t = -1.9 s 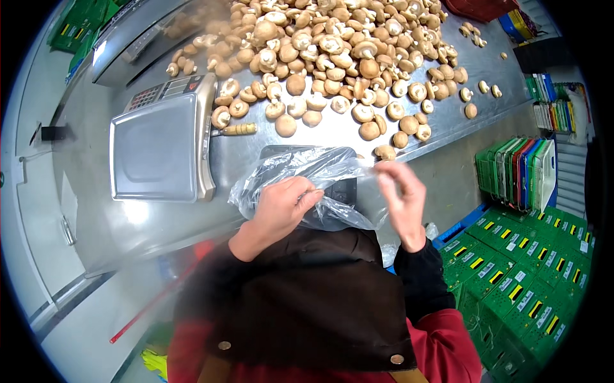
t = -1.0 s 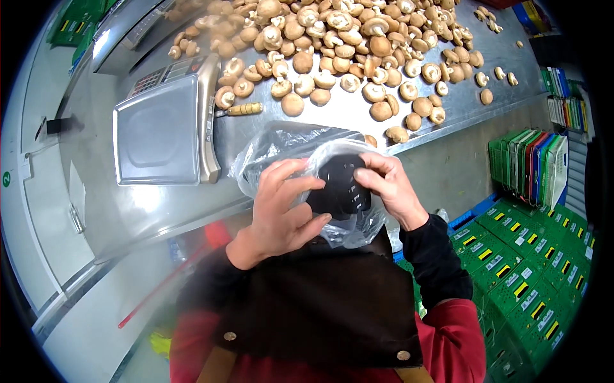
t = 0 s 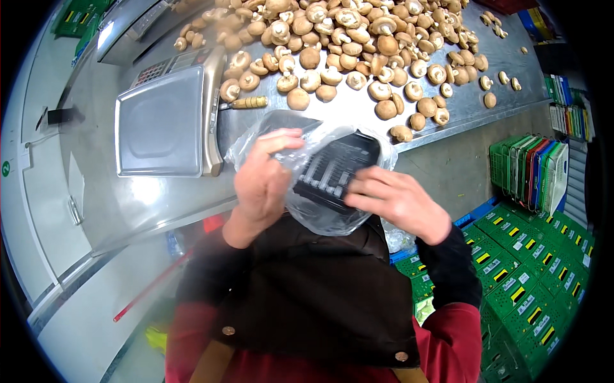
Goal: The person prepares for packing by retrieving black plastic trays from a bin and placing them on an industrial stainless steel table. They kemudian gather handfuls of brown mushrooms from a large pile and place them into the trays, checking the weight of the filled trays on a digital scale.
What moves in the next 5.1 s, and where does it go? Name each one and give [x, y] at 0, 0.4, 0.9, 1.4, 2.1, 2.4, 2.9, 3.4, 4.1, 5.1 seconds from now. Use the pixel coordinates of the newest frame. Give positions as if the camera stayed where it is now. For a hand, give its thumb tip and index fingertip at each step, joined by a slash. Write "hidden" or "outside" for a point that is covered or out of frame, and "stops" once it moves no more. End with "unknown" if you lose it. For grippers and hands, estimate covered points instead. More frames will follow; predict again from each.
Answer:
clear plastic bag: [312, 172] [296, 165] [285, 174] [343, 174] [330, 165] [329, 164] [339, 156] [329, 161] [336, 137] [336, 137]
knife with wooden handle: [243, 102] [243, 102] [318, 100] [422, 111] [434, 140] hidden hidden hidden hidden hidden
left hand: [290, 164]/[282, 176] [312, 195]/[303, 185] [278, 201]/[269, 189] [290, 175]/[286, 163] [276, 145]/[264, 114] [282, 153]/[257, 123] [299, 155]/[290, 127] [282, 127]/[268, 98] [325, 44]/[284, 47] [254, 96]/[231, 84]
right hand: [371, 207]/[356, 196] [335, 146]/[329, 137] [261, 103]/[260, 100] [418, 131]/[420, 116] [420, 149]/[416, 149] [428, 115]/[423, 113] [423, 123]/[421, 120] [431, 138]/[434, 128] [342, 70]/[323, 55] [383, 117]/[375, 115]

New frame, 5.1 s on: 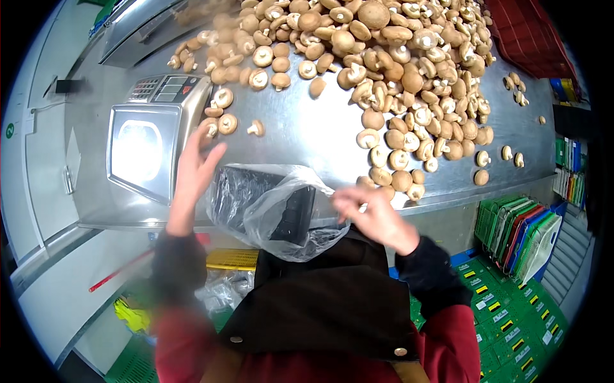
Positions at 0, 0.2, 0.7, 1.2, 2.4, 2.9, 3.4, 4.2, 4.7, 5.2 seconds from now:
clear plastic bag: [278, 211] [273, 211] [265, 219] [176, 181] [219, 231] [199, 219] [165, 228] [171, 237] [158, 235] [158, 232]
stack of black plastic trays: [264, 203] [267, 203] [267, 208] [306, 222] [343, 185] [344, 174] stops
digital scale: [155, 139] [155, 139] [155, 139] [155, 139] [155, 139] [147, 140] [133, 145] [135, 157] stops
bunch of brown mushrooms: [220, 113] [220, 113] [220, 113] [220, 113] [220, 113] [220, 113] [220, 113] [223, 115] [235, 53] [232, 29]
left hand: [225, 148]/[209, 127] [216, 182]/[211, 171] [215, 167]/[228, 163] [82, 160]/[93, 160] [274, 195]/[279, 186] [176, 186]/[191, 177] [123, 207]/[129, 204] [140, 219]/[146, 213] [127, 215]/[137, 207] [127, 213]/[139, 205]
right hand: [338, 199]/[335, 191] [310, 203]/[319, 183] [300, 220]/[306, 185] [354, 252]/[348, 206] [338, 163]/[338, 142] [186, 101]/[185, 91] [150, 174]/[156, 171] [201, 129]/[190, 121] [224, 31]/[226, 27] [213, 48]/[210, 42]

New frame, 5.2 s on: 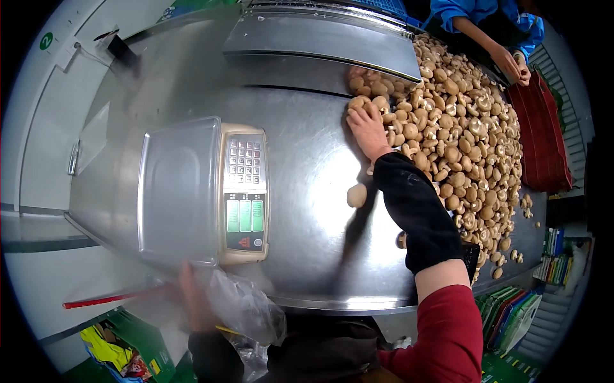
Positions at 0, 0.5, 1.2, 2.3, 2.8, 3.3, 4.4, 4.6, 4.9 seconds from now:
clear plastic bag: [242, 304] [243, 304] [202, 299] [205, 299] [243, 296] [254, 291] [323, 331] [364, 326] [360, 332]
digital scale: [201, 191] [202, 189] [235, 196] [257, 208] [319, 213] [328, 204] [353, 228] stops
left hand: [185, 262]/[200, 257] [186, 257]/[195, 251] [160, 215]/[170, 214] [181, 221]/[188, 223] [245, 215]/[247, 218] [262, 217]/[262, 215] [314, 304]/[327, 298] [343, 328]/[347, 305] [344, 322]/[351, 315]
right hand: [354, 125]/[350, 117] [266, 126]/[271, 106] [309, 237]/[323, 230] [322, 255]/[325, 245] [385, 266]/[383, 258] [424, 207]/[411, 208] [347, 329]/[338, 321] [385, 336]/[377, 324] [370, 339]/[364, 328]

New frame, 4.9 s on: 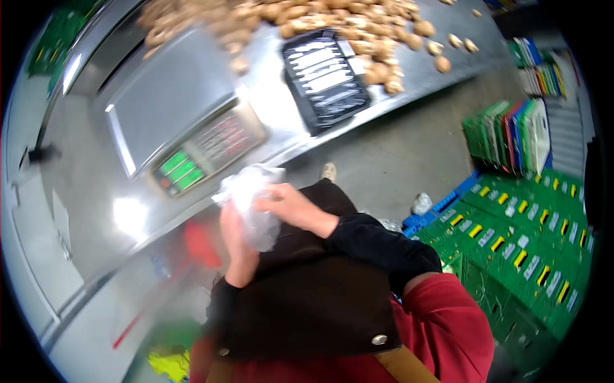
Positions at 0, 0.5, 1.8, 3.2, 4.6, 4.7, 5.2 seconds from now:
clear plastic bag: [253, 203] [362, 193] hidden hidden hidden hidden hidden
black plastic tray: hidden hidden [322, 73] [323, 71] [230, 139] [234, 140] [250, 154]
black plastic tray: hidden hidden hidden hidden [233, 138] [237, 139] [252, 154]
left hand: [230, 200]/[240, 190] [351, 160]/[358, 167] [238, 165]/[232, 139] [270, 158]/[268, 141] [239, 157]/[198, 110] [242, 159]/[204, 109] [242, 162]/[235, 121]
right hand: [256, 204]/[249, 195] [378, 192]/[376, 177] [305, 188]/[302, 182] [319, 111]/[323, 111] [233, 177]/[252, 168] [232, 179]/[247, 168] [243, 177]/[238, 174]

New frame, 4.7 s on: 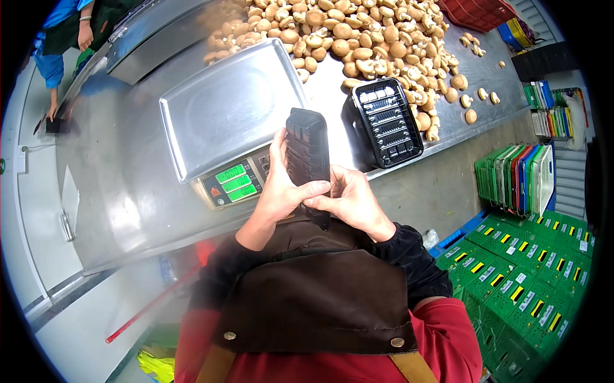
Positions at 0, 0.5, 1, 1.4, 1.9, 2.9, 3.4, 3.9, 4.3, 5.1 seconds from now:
black plastic tray: [312, 165] [323, 180] [326, 186] [327, 176] [304, 163] [236, 92] [235, 113] stops
black plastic tray: [305, 163] [317, 179] [322, 185] [316, 178] [252, 152] [140, 159] [157, 209] [162, 190] stops
left hand: [326, 185]/[282, 129] [321, 187]/[305, 146] [323, 184]/[320, 153] [313, 184]/[322, 151] [250, 166]/[256, 124] [111, 194]/[139, 117] [129, 236]/[145, 211] [139, 210]/[136, 208] [146, 210]/[144, 207] [147, 187]/[143, 181]
right hand: [308, 200]/[322, 193] [325, 201]/[316, 197] [331, 197]/[327, 202] [320, 196]/[328, 198] [323, 199]/[332, 195] [262, 136]/[265, 129] [294, 207]/[294, 200] [302, 208]/[305, 194] [303, 205]/[306, 194] [298, 205]/[304, 200]

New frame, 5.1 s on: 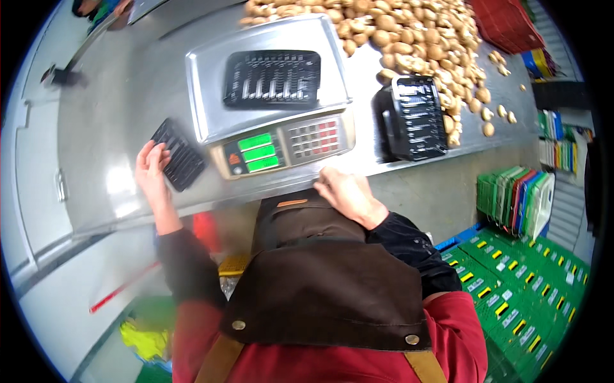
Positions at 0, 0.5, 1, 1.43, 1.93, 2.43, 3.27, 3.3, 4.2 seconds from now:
stack of black plastic trays: [413, 118] [415, 117] [396, 116] [404, 139] [386, 130] [450, 120] [489, 113] stops
black plastic tray: [272, 79] [273, 79] [309, 63] [415, 96] [379, 99] [455, 131] [438, 111] [439, 109] [395, 139]
left hand: [158, 146]/[154, 140] [226, 85]/[209, 76] [300, 98]/[310, 101] [379, 112]/[374, 106] [358, 116]/[357, 117] [436, 109]/[432, 102] [464, 112]/[470, 115] [463, 116]/[468, 119] [364, 142]/[362, 132]
right hand: [321, 185]/[328, 180] [427, 153]/[440, 146] [432, 131]/[429, 123] [413, 144]/[428, 120] [404, 109]/[385, 114] [465, 124]/[446, 118] [495, 110]/[497, 98] [495, 110]/[497, 97] [431, 149]/[434, 130]

